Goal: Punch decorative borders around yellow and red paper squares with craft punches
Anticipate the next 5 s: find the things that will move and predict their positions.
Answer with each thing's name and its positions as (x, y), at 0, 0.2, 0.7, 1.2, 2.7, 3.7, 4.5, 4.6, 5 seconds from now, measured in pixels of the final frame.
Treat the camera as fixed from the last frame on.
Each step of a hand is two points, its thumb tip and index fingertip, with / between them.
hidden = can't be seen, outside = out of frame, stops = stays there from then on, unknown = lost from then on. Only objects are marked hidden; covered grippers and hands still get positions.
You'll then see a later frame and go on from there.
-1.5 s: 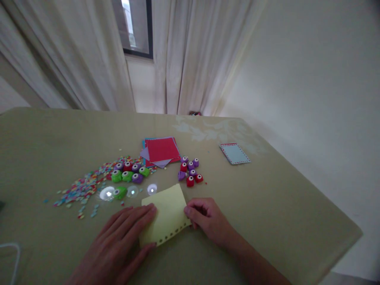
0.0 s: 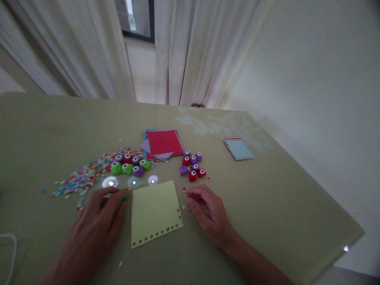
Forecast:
green craft punch: (122, 199) (125, 199) (167, 263) (172, 254) (189, 203) (184, 205) (180, 210) stops
left hand: (123, 206)/(127, 191) (123, 207)/(129, 195) outside/(171, 280) (157, 264)/(173, 238) (147, 227)/(153, 205) (149, 233)/(156, 206) stops
right hand: (189, 201)/(185, 195) (183, 209)/(180, 195) outside/(167, 264) (166, 278)/(166, 250) (190, 202)/(186, 195) (184, 208)/(181, 200) (183, 211)/(178, 205) (183, 211)/(178, 205) (182, 212)/(183, 199)

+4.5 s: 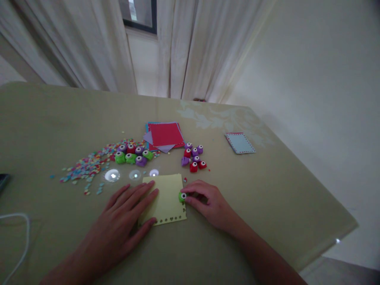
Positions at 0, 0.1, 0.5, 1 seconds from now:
yellow paper square: (164, 199) (165, 199) (164, 199) (151, 191)
left hand: (152, 218)/(160, 191) (152, 218)/(160, 192) (151, 218)/(161, 192) (205, 219)/(218, 180)
right hand: (185, 198)/(180, 193) (185, 198)/(180, 193) (183, 199)/(185, 189) (175, 180)/(187, 154)

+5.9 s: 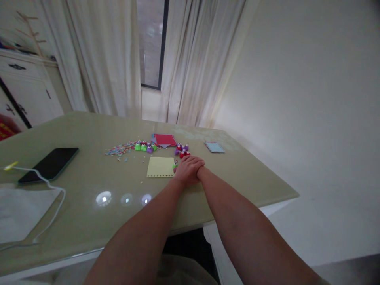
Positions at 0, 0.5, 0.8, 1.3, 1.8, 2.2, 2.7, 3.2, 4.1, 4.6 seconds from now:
yellow paper square: (161, 167) (161, 167) (161, 167) (161, 167) (164, 168) (164, 169) (163, 170) (161, 169) (161, 177) (166, 169)
green craft punch: hidden hidden (175, 166) (175, 166) (178, 165) (182, 159) stops
purple craft punch: (150, 149) (150, 149) (150, 149) (150, 149) (150, 149) (150, 149) (150, 149) (150, 149) (151, 150) (164, 159)

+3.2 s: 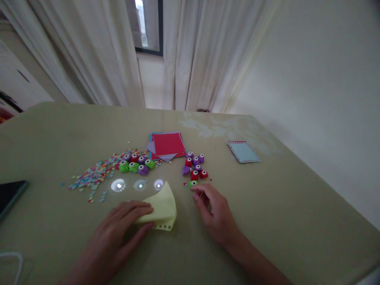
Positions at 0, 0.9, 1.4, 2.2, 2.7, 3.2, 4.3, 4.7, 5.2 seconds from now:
yellow paper square: (160, 209) (160, 227) (165, 232) (161, 224) (161, 232) (161, 236) (165, 241) stops
purple craft punch: (143, 170) (144, 170) (163, 201) (196, 196) (193, 206) (192, 207) (190, 217) stops
left hand: (149, 225)/(153, 211) (141, 177)/(147, 169) (156, 206)/(165, 193) (158, 216)/(155, 209) (163, 212)/(153, 196) (165, 216)/(156, 196) (171, 217)/(161, 199) stops
right hand: (195, 196)/(191, 192) (177, 227)/(174, 208) (176, 222)/(177, 210) (198, 203)/(194, 199) (194, 210)/(188, 208) (193, 211)/(188, 209) (188, 221)/(187, 223) stops

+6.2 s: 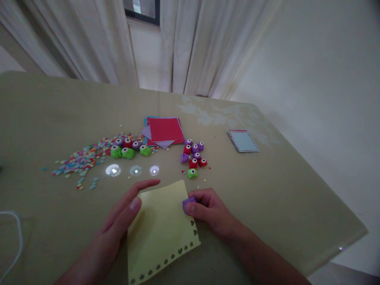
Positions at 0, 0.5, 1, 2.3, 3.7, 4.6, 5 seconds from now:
yellow paper square: (163, 228) (166, 216) (150, 214) (147, 203) (157, 209) stops
purple craft punch: (189, 204) (193, 198) (202, 185) (196, 177) stops
green craft punch: (145, 150) (145, 150) (145, 150) hidden (191, 185) stops
left hand: (144, 190)/(153, 183) (163, 197)/(151, 177) (151, 202)/(150, 179) (134, 186)/(120, 162) (146, 188)/(140, 195) stops
right hand: (184, 206)/(182, 212) (192, 196)/(188, 203) (204, 180)/(192, 188) unknown

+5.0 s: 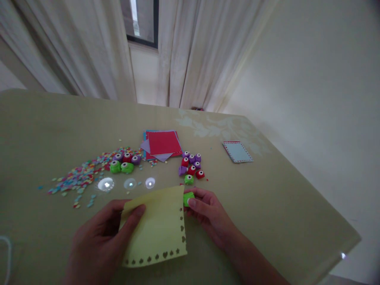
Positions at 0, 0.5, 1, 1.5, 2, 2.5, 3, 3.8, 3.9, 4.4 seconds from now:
yellow paper square: (156, 226) (156, 226) (157, 227) (157, 227) (160, 230) (161, 232) stops
green craft punch: (189, 199) (189, 201) (189, 202) (188, 202) (188, 202) (187, 205) stops
left hand: (145, 206)/(139, 209) (144, 205)/(138, 210) (144, 206)/(139, 210) (146, 208)/(142, 211) (152, 210)/(148, 215) (155, 211)/(150, 216) (157, 213)/(152, 219) (157, 213)/(151, 217) stops
right hand: (187, 202)/(183, 194) (189, 202)/(183, 195) (191, 202)/(183, 197) (189, 203)/(184, 198) (186, 204)/(184, 196) (184, 206)/(184, 197) (182, 206)/(179, 200) (182, 208)/(177, 202) stops

